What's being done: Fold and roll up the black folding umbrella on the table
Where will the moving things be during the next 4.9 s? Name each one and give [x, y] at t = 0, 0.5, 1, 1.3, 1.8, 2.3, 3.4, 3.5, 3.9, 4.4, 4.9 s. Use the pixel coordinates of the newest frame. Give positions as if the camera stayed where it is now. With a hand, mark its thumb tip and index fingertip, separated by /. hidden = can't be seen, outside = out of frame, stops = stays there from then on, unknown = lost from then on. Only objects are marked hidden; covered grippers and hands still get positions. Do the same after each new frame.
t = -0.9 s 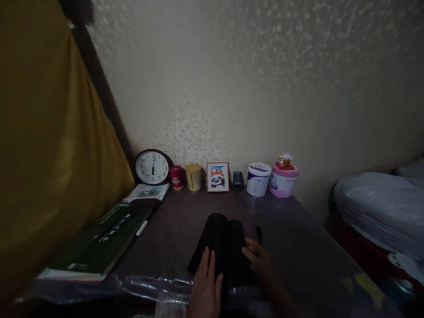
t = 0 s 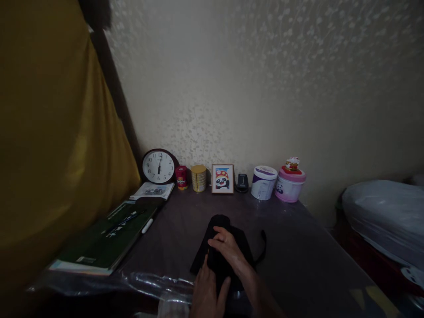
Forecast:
left hand: [225, 280]/[216, 258] [218, 276]/[211, 256] [216, 277]/[210, 257] [216, 278]/[211, 257] [218, 298]/[212, 260] [217, 300]/[214, 261] [217, 300]/[212, 268] [217, 299]/[211, 268] [218, 296]/[211, 268] [212, 292]/[209, 272] [229, 250]/[234, 244]
right hand: [210, 241]/[212, 227] [227, 241]/[221, 239] [222, 226]/[217, 219] [223, 234]/[214, 232] [224, 238]/[211, 236] [216, 233]/[209, 236] [220, 252]/[214, 251] [220, 250]/[214, 242] [220, 221]/[217, 213] [213, 274]/[203, 269] [207, 290]/[198, 289]

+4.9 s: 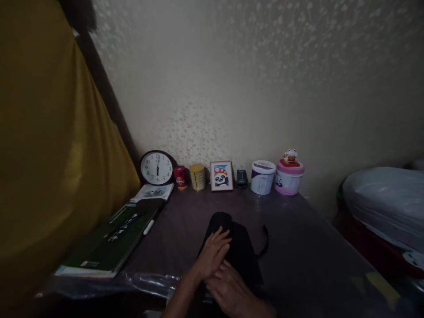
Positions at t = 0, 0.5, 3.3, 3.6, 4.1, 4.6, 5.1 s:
left hand: [229, 246]/[234, 240] [219, 235]/[221, 223] [223, 286]/[209, 254] [223, 287]/[209, 255] [223, 288]/[208, 255] [221, 291]/[208, 256] [223, 292]/[214, 260]
right hand: [209, 286]/[201, 286] [210, 289]/[203, 291] [254, 273]/[247, 268] [273, 254]/[267, 249] [253, 238]/[252, 238] [232, 217]/[231, 214] [210, 228]/[213, 219]

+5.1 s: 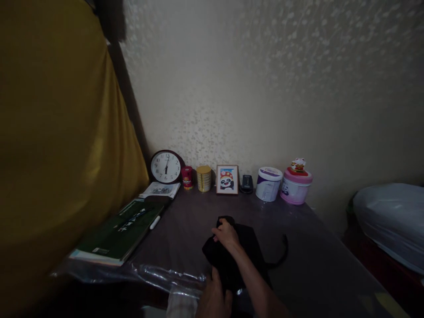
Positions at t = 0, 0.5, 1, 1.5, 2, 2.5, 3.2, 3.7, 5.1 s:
left hand: [224, 293]/[216, 261] [224, 307]/[222, 258] [220, 297]/[215, 259] [220, 300]/[210, 261] [222, 301]/[214, 266] [222, 296]/[212, 264] [223, 296]/[211, 263] [222, 297]/[211, 263] [222, 297]/[210, 272]
right hand: [214, 229]/[217, 220] [213, 228]/[214, 223] [219, 247]/[213, 247] [220, 220]/[216, 217] [216, 267]/[205, 268] [264, 254]/[262, 247] [254, 248]/[248, 244] unknown

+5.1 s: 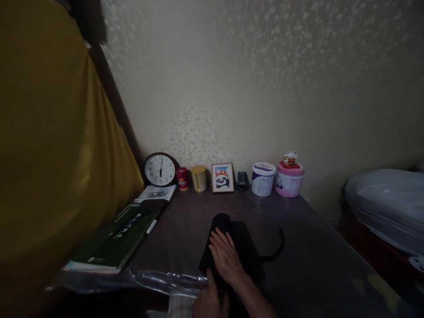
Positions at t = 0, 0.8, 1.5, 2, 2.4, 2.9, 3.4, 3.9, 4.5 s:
left hand: [221, 294]/[208, 271] [229, 245]/[233, 240] [221, 251]/[226, 243] [223, 279]/[216, 254] [224, 286]/[215, 257] [223, 287]/[215, 256] [220, 289]/[216, 258] [220, 289]/[215, 261] [224, 289]/[212, 257]
right hand: [213, 245]/[208, 238] [210, 276]/[202, 271] [211, 281]/[203, 268] [261, 255]/[259, 247] [260, 252]/[254, 245] [245, 246]/[241, 242] [232, 234]/[229, 229] [225, 229]/[221, 221] [217, 250]/[211, 239]

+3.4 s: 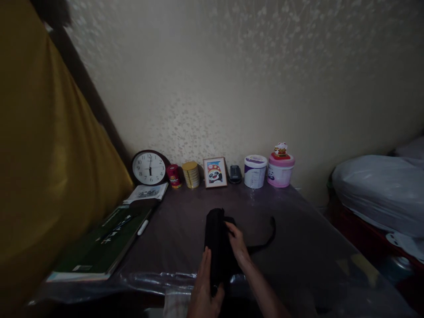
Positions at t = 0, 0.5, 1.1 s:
right hand: [225, 228]/[222, 223] [218, 223]/[214, 216] [210, 245]/[203, 234]

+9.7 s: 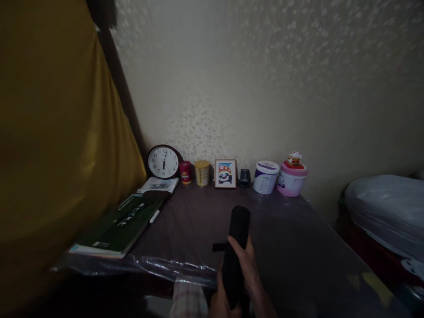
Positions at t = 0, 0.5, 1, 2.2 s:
left hand: [239, 301]/[219, 268] [236, 302]/[219, 262] [241, 276]/[222, 251] [225, 280]/[220, 247]
right hand: [232, 238]/[237, 231] [232, 237]/[238, 232] [230, 237]/[237, 230] [227, 238]/[226, 247]

